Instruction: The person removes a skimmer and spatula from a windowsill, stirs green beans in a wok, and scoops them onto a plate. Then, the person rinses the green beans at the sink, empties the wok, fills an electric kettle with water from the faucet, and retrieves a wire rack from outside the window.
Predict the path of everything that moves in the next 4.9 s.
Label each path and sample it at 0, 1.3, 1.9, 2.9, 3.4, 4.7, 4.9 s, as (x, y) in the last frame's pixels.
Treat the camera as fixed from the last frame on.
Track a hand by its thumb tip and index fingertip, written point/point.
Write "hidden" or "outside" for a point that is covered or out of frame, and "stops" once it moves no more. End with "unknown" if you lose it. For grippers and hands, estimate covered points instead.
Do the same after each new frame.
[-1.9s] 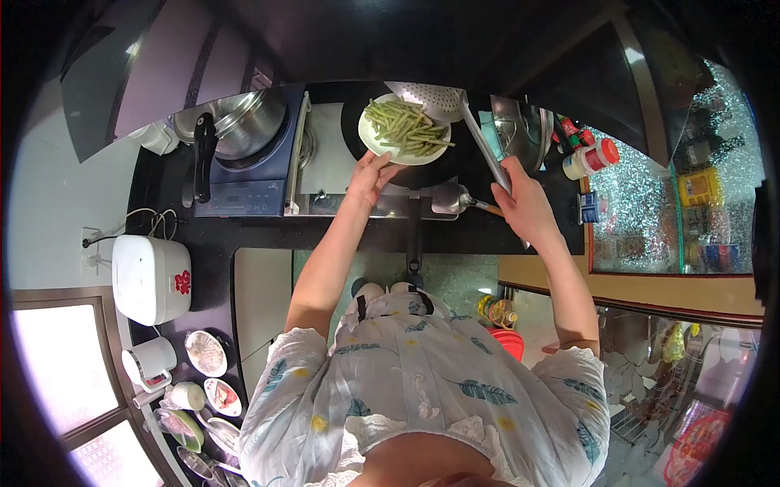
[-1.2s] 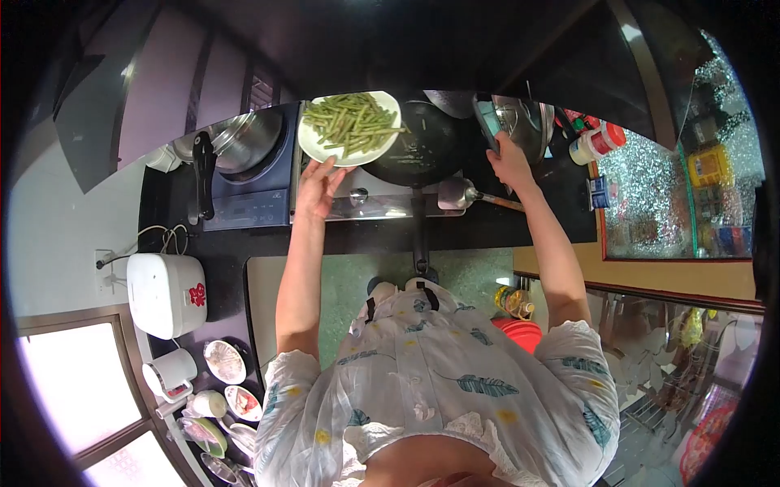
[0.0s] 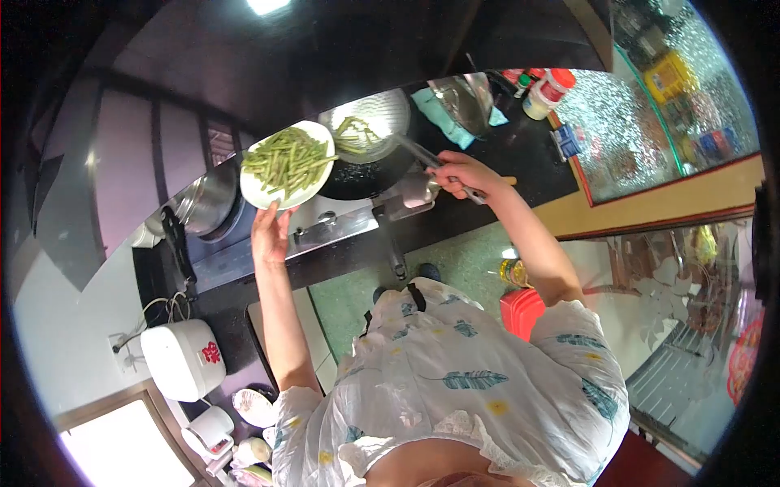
white plate: (288, 166) (306, 162) (265, 170) (285, 180) (304, 173) outside outside
metal skimmer: (369, 125) (370, 101) (363, 132) (346, 113) (274, 140) outside outside
green beans: (286, 162) (307, 157) (263, 164) (284, 176) (305, 169) outside outside
left hand: (275, 203)/(274, 191) (301, 199)/(299, 186) (256, 208)/(257, 194) (281, 217)/(279, 205) (302, 207)/(302, 197) outside outside
right hand: (438, 174)/(432, 171) (439, 157)/(444, 141) (410, 183)/(415, 182) (421, 153)/(420, 153) (417, 185)/(416, 170) outside outside

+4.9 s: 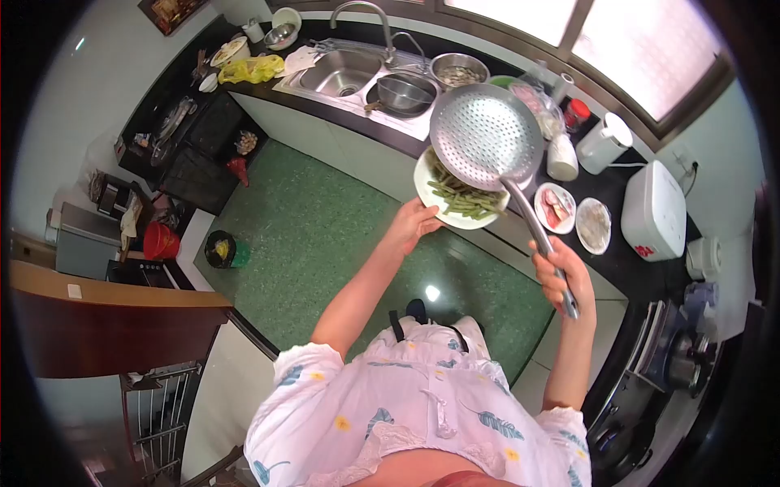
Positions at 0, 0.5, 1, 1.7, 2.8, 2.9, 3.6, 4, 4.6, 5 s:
white plate: (459, 191) (351, 122) (308, 85) (316, 64) (313, 44) (315, 43) (320, 48) (322, 48) (335, 61) (336, 58)
metal skimmer: (486, 136) (379, 51) (341, 48) (337, 53) (341, 51) (340, 49) (344, 49) (346, 54) (359, 46) (356, 48)
green beans: (462, 194) (352, 119) (309, 83) (327, 62) (338, 53) (338, 50) (345, 52) (346, 57) (351, 53) (355, 50)
left hand: (436, 207)/(439, 198) (337, 146)/(337, 141) (297, 102)/(297, 101) (303, 69)/(306, 69) (300, 38)/(302, 43) (301, 37)/(303, 41) (300, 47)/(304, 48) (301, 47)/(306, 49) (316, 64)/(319, 68) (320, 65)/(322, 66)
right hand: (554, 251)/(537, 245) (438, 89)/(427, 93) (377, 72)/(379, 72) (343, 84)/(344, 83) (358, 73)/(357, 74) (365, 66)/(363, 67) (376, 51)/(376, 52) (378, 52)/(376, 55) (377, 54)/(375, 57) (373, 61)/(372, 63)

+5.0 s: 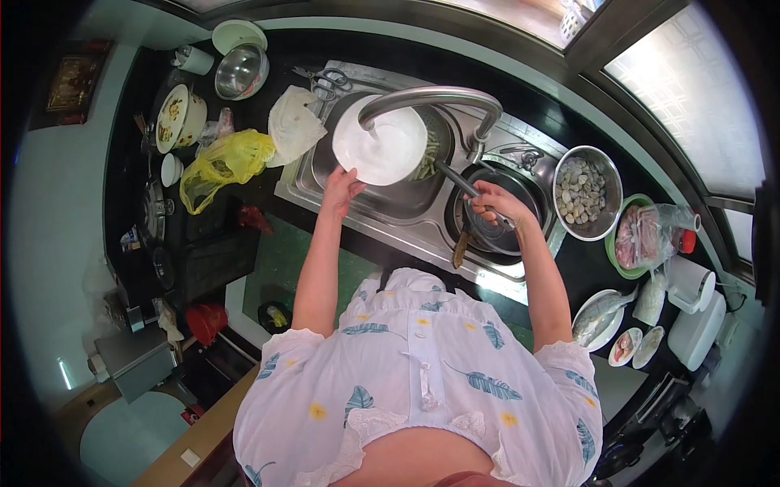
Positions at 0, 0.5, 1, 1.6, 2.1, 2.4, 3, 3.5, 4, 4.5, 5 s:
white plate: (379, 141) (329, 133) (303, 137) (292, 143) (283, 145) (283, 149) (274, 151) (279, 152) (279, 153) (288, 159) (292, 158)
metal skimmer: (429, 150) (402, 152) (408, 137) (413, 164) (382, 142) (401, 159) (364, 122) (402, 174) (371, 129) (386, 144) (392, 143)
green beans: (428, 156) (398, 159) (403, 140) (406, 170) (374, 148) (393, 164) (355, 128) (396, 178) (365, 133) (383, 149) (391, 149)
left hand: (356, 168)/(357, 161) (304, 161)/(303, 149) (281, 170)/(279, 158) (273, 177)/(270, 166) (264, 179)/(262, 168) (266, 181)/(262, 172) (257, 187)/(254, 177) (262, 186)/(258, 176) (261, 186)/(257, 176) (268, 188)/(263, 176) (271, 187)/(265, 175)
right hand: (476, 203)/(471, 198) (465, 215)/(458, 210) (467, 210)/(460, 204) (487, 245)/(479, 237) (459, 224)/(450, 215) (484, 244)/(476, 235) (438, 204)/(430, 195) (480, 262)/(471, 253) (448, 211)/(440, 203) (471, 196)/(460, 191) (480, 179)/(470, 178)

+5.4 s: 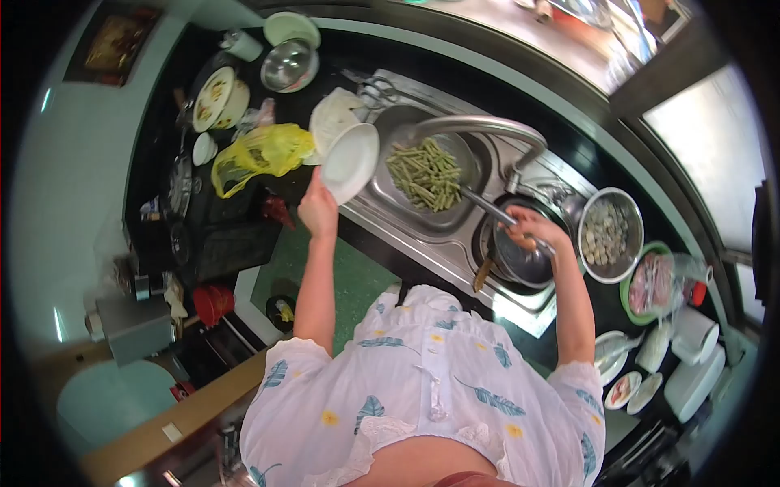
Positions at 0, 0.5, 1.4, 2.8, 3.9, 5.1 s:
white plate: (349, 163) (345, 188) (331, 199) (347, 87) hidden hidden
metal skimmer: (430, 172) (349, 132) (270, 71) (290, 62) stops
green beans: (424, 174) (345, 136) (271, 71) (286, 60) stops
left hand: (324, 188)/(318, 167) (335, 205)/(336, 196) (349, 215)/(342, 204) (344, 104)/(343, 96) (537, 456)/(540, 456) outside
right hand: (513, 230)/(505, 225) (428, 203)/(419, 198) (298, 88)/(292, 94) (490, 315)/(483, 312) (471, 460)/(471, 457) (468, 486)/(467, 483)

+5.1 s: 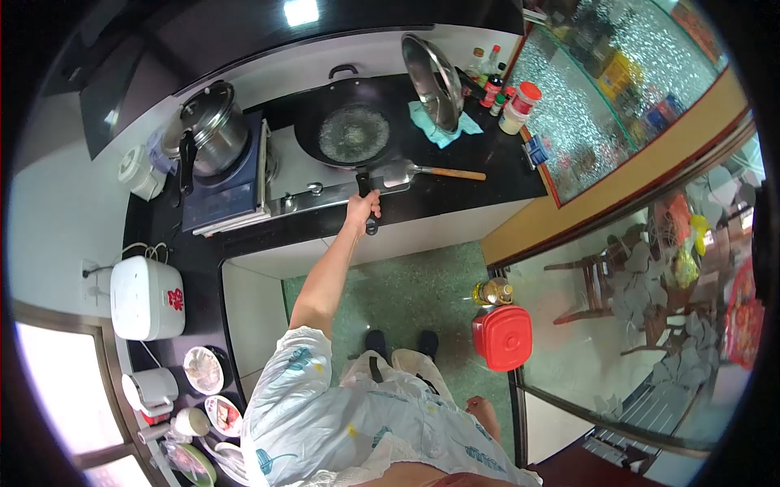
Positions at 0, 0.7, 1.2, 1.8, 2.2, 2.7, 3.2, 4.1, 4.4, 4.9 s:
black wok: (351, 125) (346, 227) (301, 455) outside outside outside hidden hidden hidden hidden
left hand: (379, 192)/(375, 197) (395, 341)/(392, 337) outside outside outside outside outside outside outside outside
right hand: (470, 402)/(468, 403) (490, 293)/(490, 291) (423, 353)/(422, 353) (367, 426)/(369, 423) (318, 427)/(322, 425) (306, 440)/(310, 440) (312, 451)/(315, 451) (299, 485)/(303, 480) outside/(301, 486) outside

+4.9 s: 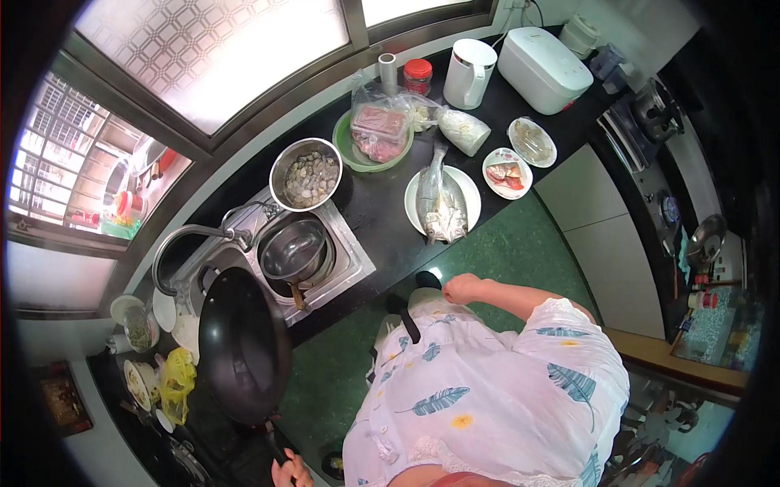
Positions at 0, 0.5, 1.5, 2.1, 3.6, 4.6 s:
black wok: (244, 347) (475, 231) (681, 202) stops
left hand: (282, 462)/(289, 452) (406, 393)/(404, 381) (678, 233)/(678, 232) (675, 229)/(675, 227) (472, 76)/(473, 78) (474, 93)/(462, 90)
right hand: (449, 298)/(450, 297) (509, 311)/(507, 310) (592, 347)/(589, 348) (628, 309)/(625, 310) (599, 193)/(595, 193) (668, 134)/(659, 133)

